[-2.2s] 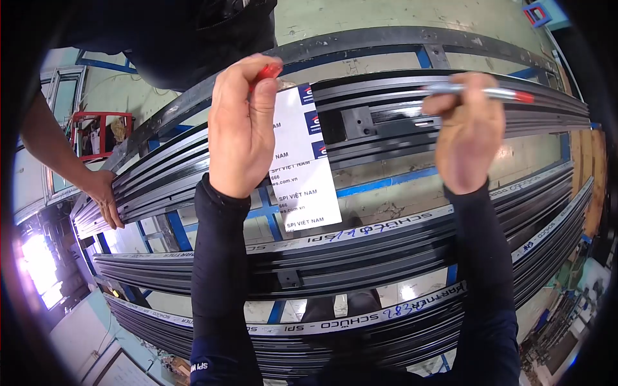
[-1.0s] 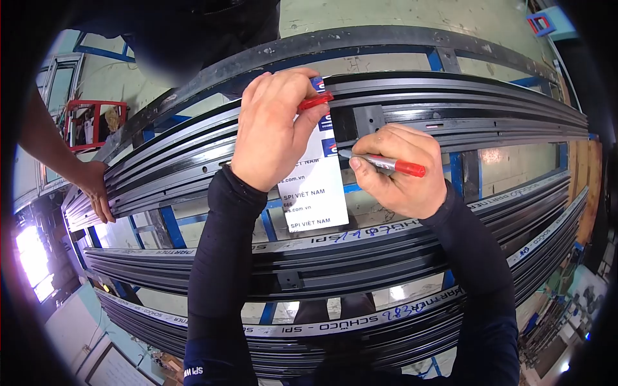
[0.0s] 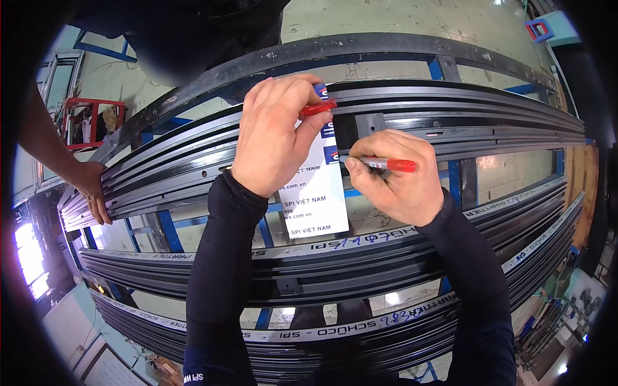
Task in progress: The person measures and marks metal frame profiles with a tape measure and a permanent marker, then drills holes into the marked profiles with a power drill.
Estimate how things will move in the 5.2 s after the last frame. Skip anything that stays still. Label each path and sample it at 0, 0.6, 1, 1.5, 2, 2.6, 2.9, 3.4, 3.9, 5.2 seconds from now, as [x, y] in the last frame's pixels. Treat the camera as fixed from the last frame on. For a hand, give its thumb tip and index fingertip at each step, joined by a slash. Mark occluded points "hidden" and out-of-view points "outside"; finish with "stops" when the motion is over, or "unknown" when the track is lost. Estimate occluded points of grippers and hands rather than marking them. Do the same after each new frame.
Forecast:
red and grey permanent marker: [379, 163] [398, 152] [386, 161] [387, 162] [388, 160] [387, 159] [391, 155] [441, 169] [368, 347] outside
red marker cap: [318, 109] [314, 114] [287, 111] [287, 110] [288, 109] [288, 109] [288, 109] [354, 235] outside hidden
angle template with white printed film: [312, 164] [299, 165] [281, 166] [281, 166] [281, 166] [281, 167] [282, 167] [274, 142] stops
left hand: [321, 114]/[313, 107] [311, 123]/[303, 110] [294, 116]/[281, 114] [295, 115]/[282, 113] [295, 115]/[282, 112] [295, 115]/[283, 110] [289, 115]/[282, 109] [344, 253]/[351, 231] outside unknown
right hand: [352, 165]/[362, 160] [367, 157]/[374, 153] [351, 164]/[360, 158] [354, 164]/[361, 161] [353, 164]/[360, 158] [356, 164]/[362, 158] [360, 162]/[366, 158] [474, 225]/[460, 214] outside unknown

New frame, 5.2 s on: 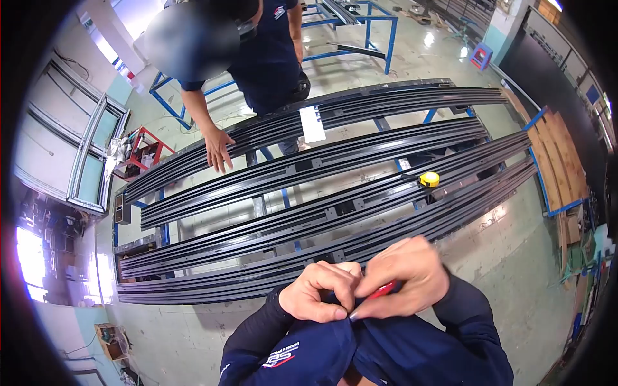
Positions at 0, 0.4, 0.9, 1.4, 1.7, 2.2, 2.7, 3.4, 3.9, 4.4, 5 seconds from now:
red and grey permanent marker: [380, 290] [416, 290] [451, 287] stops
angle template with white printed film: [312, 124] [312, 124] [312, 124] [312, 124] [312, 124] [303, 109] [321, 273] [278, 382] outside outside [132, 357]
yellow tape measure: [430, 179] [430, 179] [427, 178] [468, 188] [488, 294] [467, 285] [439, 250] [371, 302] [247, 339] [123, 326] [104, 306]
left hand: [346, 319]/[344, 312] [445, 260]/[445, 254] [451, 261]/[446, 233] [338, 146]/[310, 134] [330, 129]/[309, 112] [321, 120]/[296, 105] [329, 266]/[304, 241] outside/[251, 376] outside/[177, 382] outside [120, 347]/[125, 351]
right hand: [358, 316]/[363, 296] [469, 270]/[449, 248] [425, 182]/[434, 165] [463, 185]/[472, 178] [484, 282]/[491, 288] [464, 278]/[465, 281] [453, 238]/[430, 244] [373, 295]/[362, 305] [235, 333]/[234, 340] [114, 324]/[119, 326] [97, 302]/[99, 304]

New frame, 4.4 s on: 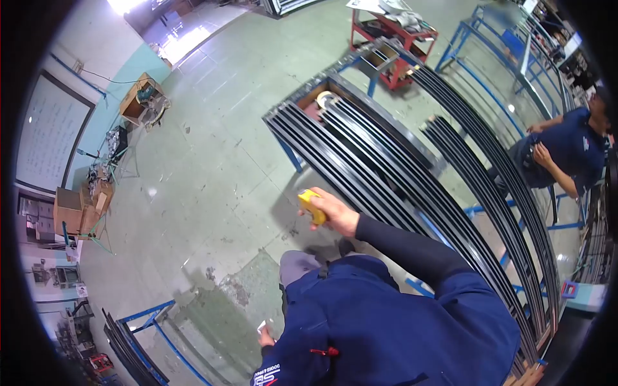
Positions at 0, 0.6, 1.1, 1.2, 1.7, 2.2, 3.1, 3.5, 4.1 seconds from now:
angle template with white printed film: [263, 328] [168, 164] [196, 102] [202, 90] [270, 17] outside [373, 6] outside outside
yellow tape measure: [312, 207] [223, 81] [250, 17] [262, 20] [315, 4] outside outside outside outside
left hand: [264, 324]/[263, 326] [167, 142]/[166, 149] [199, 91]/[195, 97] [203, 80]/[199, 85] outside/[274, 9] outside outside outside outside
right hand: [311, 197]/[300, 199] [231, 81]/[228, 87] [250, 20]/[254, 23] [263, 21]/[267, 26] [304, 65]/[310, 77] outside/[356, 7] outside/[358, 4] outside outside/[383, 6]

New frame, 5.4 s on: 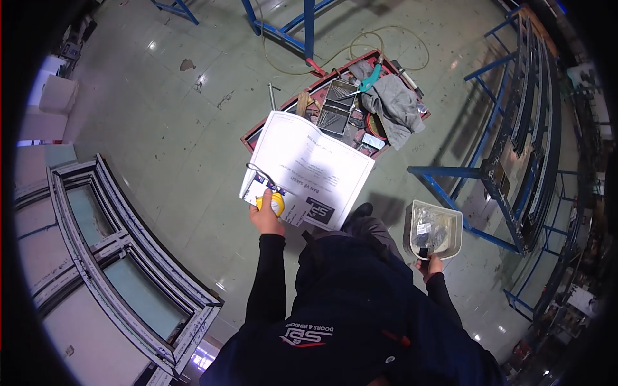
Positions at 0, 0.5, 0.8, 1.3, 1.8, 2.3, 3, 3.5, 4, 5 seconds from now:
angle template with white printed film: [275, 200] [369, 199] [311, 169] [272, 165] [260, 187] [345, 148] [254, 180] [243, 256] [263, 246] [335, 186]
yellow tape measure: [271, 204] [348, 243] [318, 179] [268, 164] [254, 186] [344, 151] [242, 180] [233, 258] [252, 248] [301, 10]
beige tray with small parts: [436, 231] [439, 221] [435, 224] [417, 195] [344, 157] [362, 169] [339, 158] stops
white printed paper booklet: [308, 171] [381, 186] [365, 155] [312, 144] [303, 140] stops
left hand: [266, 190]/[264, 191] [367, 247]/[351, 219] [326, 181]/[313, 168] [265, 150]/[265, 156] [252, 171]/[245, 172] [358, 148]/[335, 126] [229, 167]/[235, 165] [218, 253]/[225, 249] [236, 240]/[242, 236] [316, 173]/[319, 170]
right hand: [430, 254]/[424, 254] [435, 241]/[430, 241] [428, 247]/[420, 248] [406, 222]/[403, 219] [352, 178]/[356, 174] [387, 208]/[388, 208] [348, 184]/[350, 158] [357, 160]/[352, 159] [335, 173]/[330, 164] [283, 16]/[284, 28]

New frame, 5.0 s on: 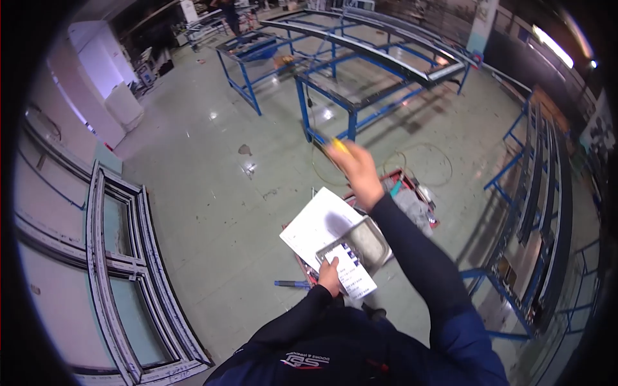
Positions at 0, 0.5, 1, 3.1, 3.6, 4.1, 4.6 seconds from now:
angle template with white printed film: [350, 271] [347, 278] [364, 255] stops
yellow tape measure: [339, 148] [383, 164] [419, 350] hidden [210, 128] [199, 137] [197, 138]
left hand: [337, 258]/[340, 257] [338, 269]/[341, 264] [360, 243]/[355, 240] unknown
right hand: [330, 151]/[330, 155] [385, 163]/[376, 166] [430, 340]/[421, 344] unknown

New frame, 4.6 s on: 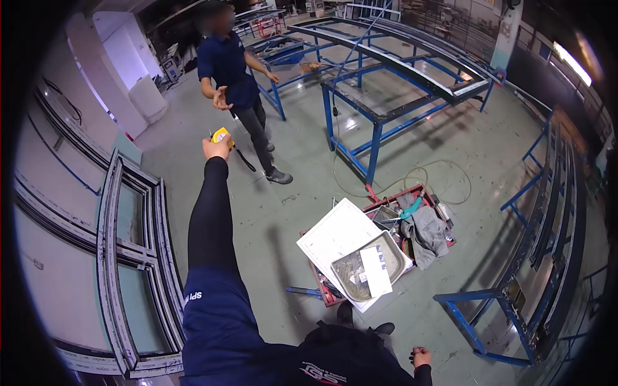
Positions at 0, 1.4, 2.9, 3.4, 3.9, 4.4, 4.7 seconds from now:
angle template with white printed film: [376, 271] [376, 271] [343, 275] [323, 290] [349, 279] stops
yellow tape measure: [221, 138] [278, 59] hidden hidden hidden hidden hidden
beige tray with small parts: [368, 267] [368, 267] [342, 270] [321, 286] [340, 279] stops
white printed paper booklet: [348, 249] [348, 248] [324, 264] [307, 273] [325, 263] [332, 263] [333, 262]
left hand: [228, 135]/[211, 137] [359, 287]/[340, 277] [310, 270]/[318, 275] [285, 285]/[294, 291] [314, 277]/[314, 284] [318, 278]/[308, 287] [322, 283]/[310, 283]
right hand: [414, 347]/[414, 349] [381, 282]/[392, 280] [376, 260]/[380, 263] [355, 283]/[356, 271] [374, 266]/[378, 260] [407, 288]/[413, 289] [411, 323]/[415, 324]

